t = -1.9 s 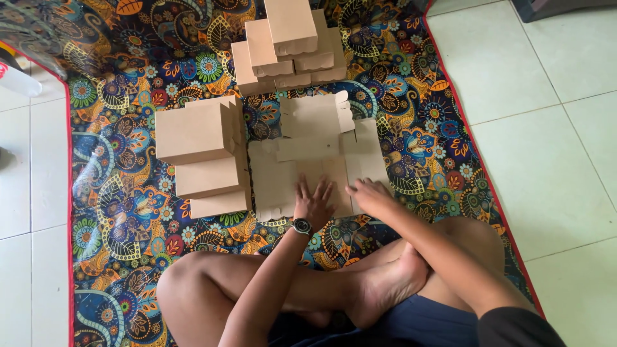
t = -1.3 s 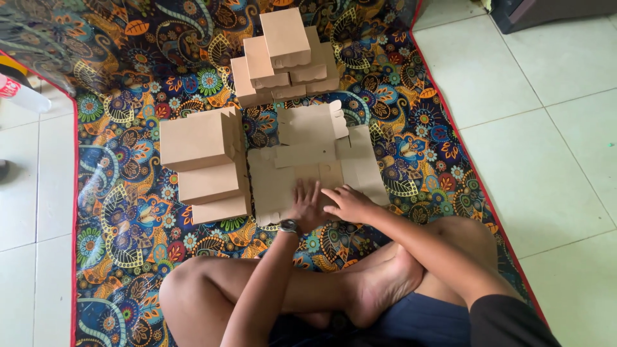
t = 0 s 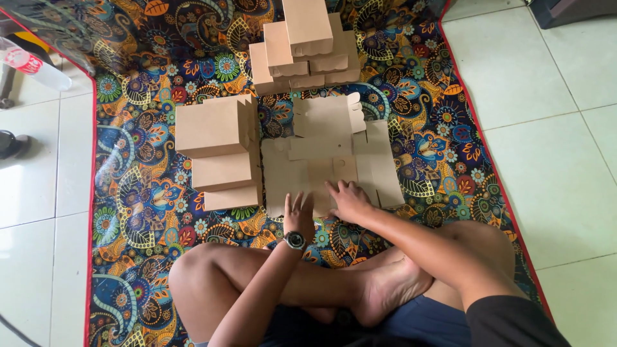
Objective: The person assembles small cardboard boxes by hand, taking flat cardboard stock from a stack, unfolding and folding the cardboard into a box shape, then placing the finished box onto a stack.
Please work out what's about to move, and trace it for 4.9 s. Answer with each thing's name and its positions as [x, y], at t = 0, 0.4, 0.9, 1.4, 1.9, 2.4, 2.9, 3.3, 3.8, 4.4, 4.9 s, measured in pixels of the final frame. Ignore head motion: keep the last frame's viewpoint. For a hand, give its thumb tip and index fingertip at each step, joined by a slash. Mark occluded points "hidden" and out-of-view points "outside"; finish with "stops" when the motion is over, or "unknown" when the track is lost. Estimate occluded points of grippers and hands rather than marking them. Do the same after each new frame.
brown cardboard box blank: [328, 154] [331, 157] [329, 156] [334, 172] [334, 175] [325, 174] [326, 176] [331, 182] [331, 184] stops
left hand: [307, 220]/[311, 202] [319, 232]/[320, 218] [316, 193]/[310, 185] [312, 199]/[298, 197] [322, 189]/[320, 179] [338, 200]/[337, 181] [336, 205]/[337, 187] [330, 190]/[324, 179] [326, 184]/[313, 184] [313, 181]/[312, 168] [309, 172]/[312, 154]
right hand: [328, 214]/[328, 183] [329, 211]/[331, 183] [355, 184]/[357, 176] [363, 186]/[369, 181] [357, 192]/[347, 179] [347, 192]/[341, 178] [339, 191]/[349, 180] [343, 196]/[347, 190] [342, 194]/[347, 189] [361, 179]/[347, 163] [350, 164]/[341, 150]

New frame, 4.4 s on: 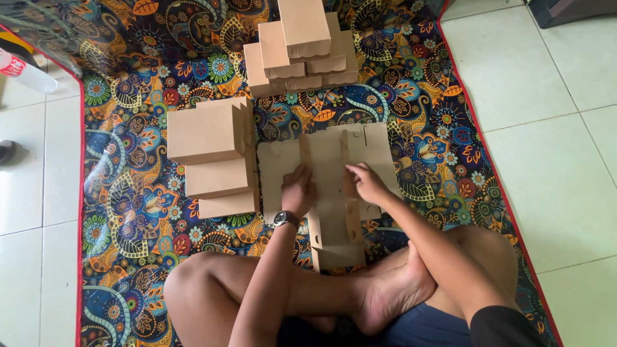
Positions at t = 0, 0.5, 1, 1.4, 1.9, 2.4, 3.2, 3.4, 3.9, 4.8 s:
brown cardboard box blank: [330, 193] [331, 189] [330, 190] [328, 187] [329, 185] [335, 185] [337, 192] [337, 190] [339, 190] [335, 180]
left hand: [311, 183]/[310, 170] [306, 173]/[310, 154] [311, 173]/[310, 154] [310, 158]/[293, 141] [304, 147]/[294, 135] [298, 154]/[305, 146] [312, 181]/[307, 156] [303, 181]/[304, 157] [307, 161]/[305, 153] [310, 150]/[311, 148]
right hand: [361, 180]/[346, 164] [349, 165]/[339, 150] [344, 157]/[340, 146] [334, 143]/[355, 128] [345, 139]/[350, 123] [364, 144]/[353, 141] [353, 151]/[350, 138] [344, 152]/[344, 137] [352, 169]/[354, 167] [353, 145]/[352, 142]

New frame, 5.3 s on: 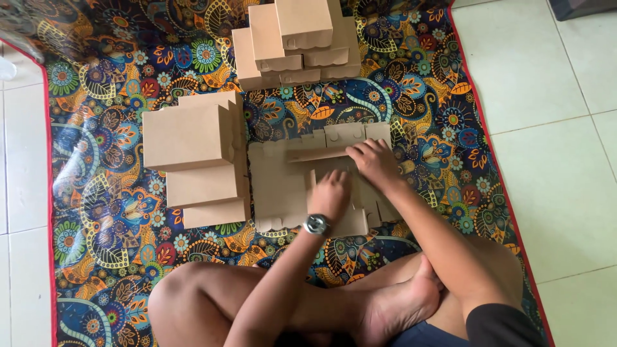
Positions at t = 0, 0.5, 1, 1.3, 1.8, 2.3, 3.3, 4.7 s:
brown cardboard box blank: [333, 183] [331, 185] [334, 185] [336, 187] [334, 187] [341, 182] [346, 211] [349, 202]
left hand: [344, 185]/[343, 179] [359, 203]/[327, 172] [333, 193]/[327, 169] [325, 190]/[322, 170] [323, 187]/[325, 172] [328, 182]/[326, 170] [346, 241]/[347, 237] [309, 206]/[312, 194]
right hand: [355, 150]/[348, 149] [352, 152]/[343, 154] [352, 181]/[345, 172] [331, 166]/[318, 159] [349, 172]/[343, 152] [391, 169]/[381, 150] [383, 164]/[380, 154] [407, 152]/[394, 156]

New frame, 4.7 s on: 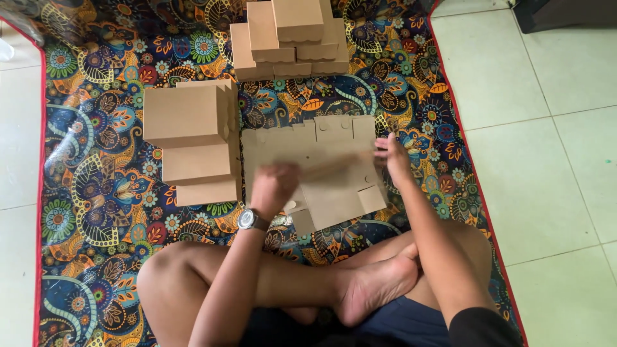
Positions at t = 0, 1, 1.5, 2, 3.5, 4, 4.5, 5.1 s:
brown cardboard box blank: [333, 181] [313, 152] [313, 149] [317, 148] [332, 142] stops
left hand: [296, 182]/[299, 172] [303, 197]/[305, 179] [311, 198]/[306, 177] [308, 203]/[307, 177] [314, 181]/[316, 189] [316, 182]/[317, 187] [317, 182]/[318, 187] [323, 189]/[315, 180]
right hand: [386, 136]/[375, 141] [344, 188]/[342, 180] [325, 195]/[331, 167] [356, 191]/[346, 161] [325, 182]/[324, 183] [325, 183]/[323, 182] [327, 181]/[319, 175] [327, 187]/[322, 183]

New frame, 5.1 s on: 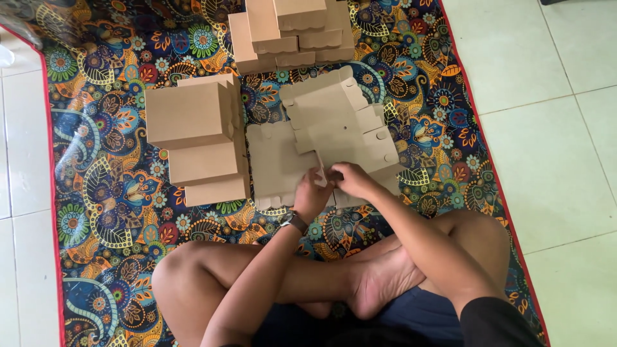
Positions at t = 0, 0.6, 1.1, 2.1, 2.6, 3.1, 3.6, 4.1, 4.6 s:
brown cardboard box blank: [337, 135] [320, 140] [312, 135] [309, 143] [312, 146] [315, 144] [356, 150] [356, 161] [349, 164]
left hand: [330, 184]/[321, 174] [296, 172]/[286, 156] [325, 174]/[322, 176] [324, 183]/[336, 176] [317, 180]/[329, 175] [306, 167]/[280, 145] [345, 198]/[342, 166] [319, 174]/[319, 168] [321, 177]/[320, 180]
right hand: [333, 181]/[328, 177] [358, 174]/[360, 163] [351, 172]/[353, 160] [331, 174]/[338, 163] [333, 172]/[344, 165] [351, 172]/[356, 157] [359, 148]/[361, 146] [333, 171]/[332, 169] [332, 174]/[330, 175]

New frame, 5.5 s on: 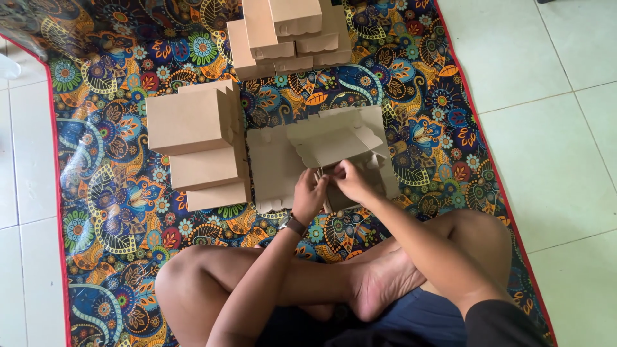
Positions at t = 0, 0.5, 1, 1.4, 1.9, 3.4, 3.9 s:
brown cardboard box blank: [342, 162] [318, 148] [318, 147] [303, 163] [305, 159] [306, 166] [307, 166]
left hand: [325, 175]/[321, 170] [296, 165]/[299, 169] [308, 160]/[288, 162] [318, 162]/[314, 161] [313, 165]/[315, 153] [331, 177]/[329, 167] [336, 180]/[334, 168]
right hand: [331, 175]/[334, 170] [346, 149]/[359, 148] [343, 154]/[361, 141] [323, 184]/[337, 159] [340, 164]/[342, 168] [337, 164]/[335, 169] [332, 169]/[339, 160]

